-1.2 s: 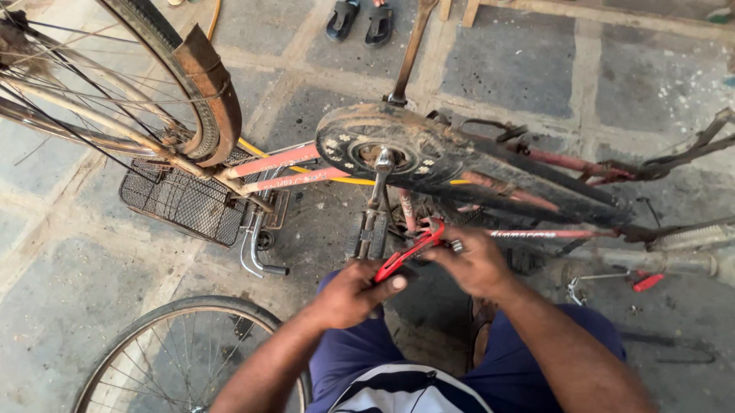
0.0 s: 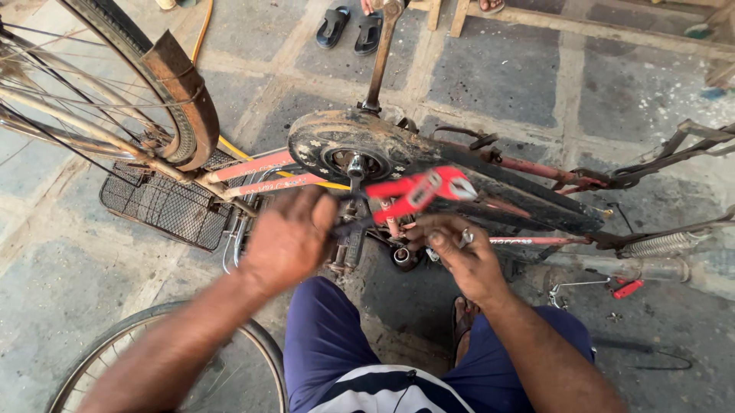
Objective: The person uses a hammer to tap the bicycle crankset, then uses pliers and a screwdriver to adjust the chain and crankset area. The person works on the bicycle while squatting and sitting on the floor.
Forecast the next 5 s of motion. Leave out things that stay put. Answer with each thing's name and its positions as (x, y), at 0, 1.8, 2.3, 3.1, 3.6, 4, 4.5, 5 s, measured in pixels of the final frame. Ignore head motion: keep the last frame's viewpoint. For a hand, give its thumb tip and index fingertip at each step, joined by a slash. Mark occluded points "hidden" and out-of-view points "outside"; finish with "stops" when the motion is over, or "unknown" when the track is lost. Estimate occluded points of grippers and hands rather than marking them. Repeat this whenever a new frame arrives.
red slip-joint pliers with dark grips: (396, 197) (433, 57) (416, 62) (396, 60) (412, 74) (414, 79) (426, 76) (411, 79)
right hand: (434, 238)/(425, 224) (415, 74)/(423, 48) (390, 69)/(405, 57) (388, 78)/(406, 70) (409, 97)/(422, 79) (433, 63)/(432, 70) (410, 77)/(410, 78) (399, 69)/(405, 82)

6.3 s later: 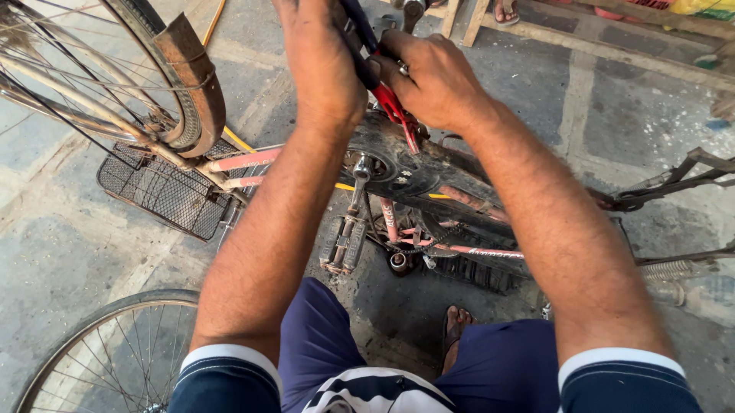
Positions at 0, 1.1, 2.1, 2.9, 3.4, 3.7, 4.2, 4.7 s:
red slip-joint pliers with dark grips: (382, 87) (350, 78) (339, 74) (344, 82) (342, 78) (341, 82) (345, 71) (360, 92)
silver open-end spanner: hidden hidden (440, 161) (452, 138) hidden hidden hidden (422, 165)
left hand: outside outside/(308, 6) outside outside/(311, 10) outside outside/(311, 13) outside/(312, 3) outside/(323, 28)
right hand: (381, 62)/(384, 53) (392, 79)/(400, 71) (441, 153)/(443, 154) (479, 66)/(481, 91) outside (399, 21)/(384, 70) (332, 137)/(362, 113) (397, 199)/(411, 190)

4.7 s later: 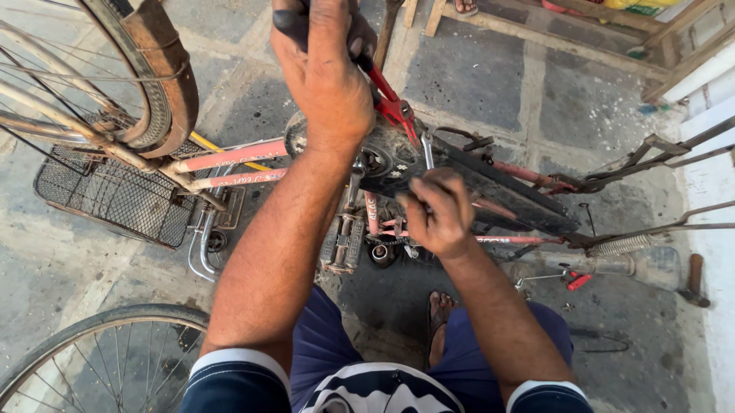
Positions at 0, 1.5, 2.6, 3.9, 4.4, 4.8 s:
red slip-joint pliers with dark grips: (377, 87) (377, 100) (377, 93) (372, 83) (387, 265) (396, 284)
silver open-end spanner: (428, 158) hidden hidden (496, 221) hidden hidden
left hand: outside/(336, 19) (342, 4)/(350, 18) outside/(340, 26) (320, 5)/(304, 23) (367, 226)/(371, 221) (296, 216)/(291, 192)
right hand: (404, 193)/(418, 184) (394, 54)/(385, 35) (381, 134)/(389, 123) (528, 207)/(527, 198) (436, 279)/(407, 258) (405, 316)/(409, 303)

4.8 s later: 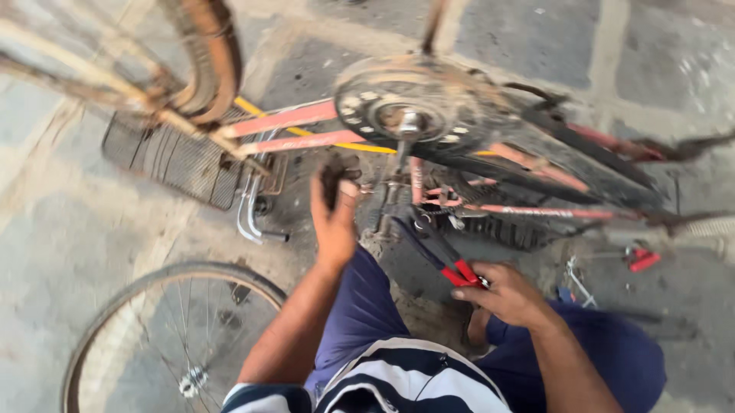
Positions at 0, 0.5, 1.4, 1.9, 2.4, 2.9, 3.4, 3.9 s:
red slip-joint pliers with dark grips: (446, 259) (444, 260) (436, 276) (429, 294) (396, 278) (405, 284) (409, 284) (414, 287)
detached spoked bicycle wheel: (184, 361) (184, 361) (184, 361) (188, 367) (135, 363) (125, 353) stops
left hand: (342, 185)/(336, 158) (220, 153)/(287, 112) (286, 375)/(266, 349) (304, 342)/(291, 326) (238, 320)/(197, 304) (352, 200)/(300, 174) (324, 73)/(317, 66) (336, 90)/(332, 103)
right hand: (455, 295)/(460, 281) (458, 295)/(467, 285) (454, 296)/(460, 280) (448, 307)/(454, 296) (413, 294)/(419, 287) (406, 279)/(405, 269) (423, 285)/(422, 282) (474, 234)/(474, 214)

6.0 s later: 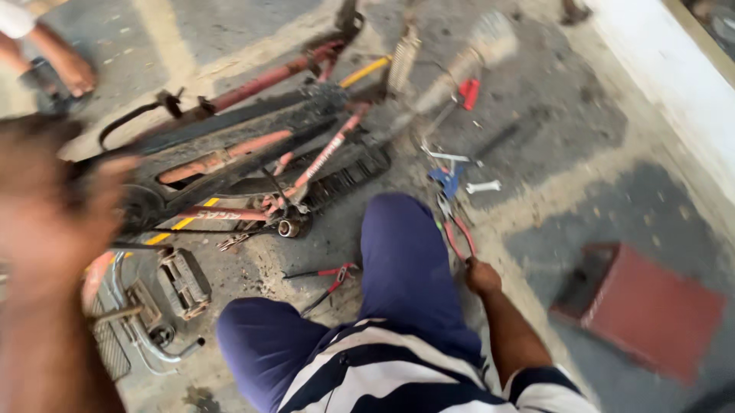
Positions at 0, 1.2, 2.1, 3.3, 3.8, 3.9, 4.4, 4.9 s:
left hand: (152, 169)/(94, 141) (231, 142)/(194, 115) (246, 134)/(205, 110) (280, 114)/(249, 92) (346, 97)/(336, 80) (345, 100)/(336, 81) (335, 108)/(332, 84) (334, 108)/(331, 80)

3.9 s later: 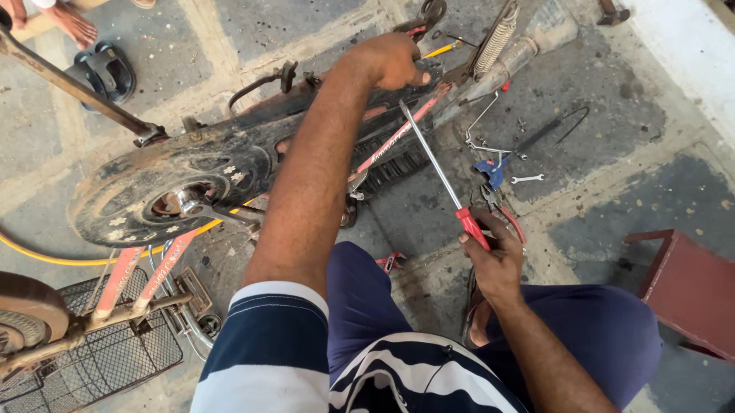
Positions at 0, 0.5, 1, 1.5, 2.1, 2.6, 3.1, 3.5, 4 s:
long red-handled screwdriver: (449, 188) (448, 186) (446, 187) (450, 188) (440, 189) (437, 187) (483, 184) (458, 199) (445, 180)
left hand: (426, 83)/(413, 66) (417, 90)/(411, 67) (417, 89)/(410, 63) (416, 88)/(412, 64) (416, 85)/(410, 64) (415, 85)/(409, 60) (431, 131)/(419, 125) (383, 114)/(379, 99) (394, 116)/(388, 102)
right hand: (462, 237)/(473, 212) (459, 237)/(468, 213) (460, 233)/(464, 211) (471, 229)/(468, 211) (467, 225)/(451, 217) (454, 229)/(451, 212) (519, 252)/(528, 222) (484, 248)/(485, 222) (469, 226)/(471, 204)

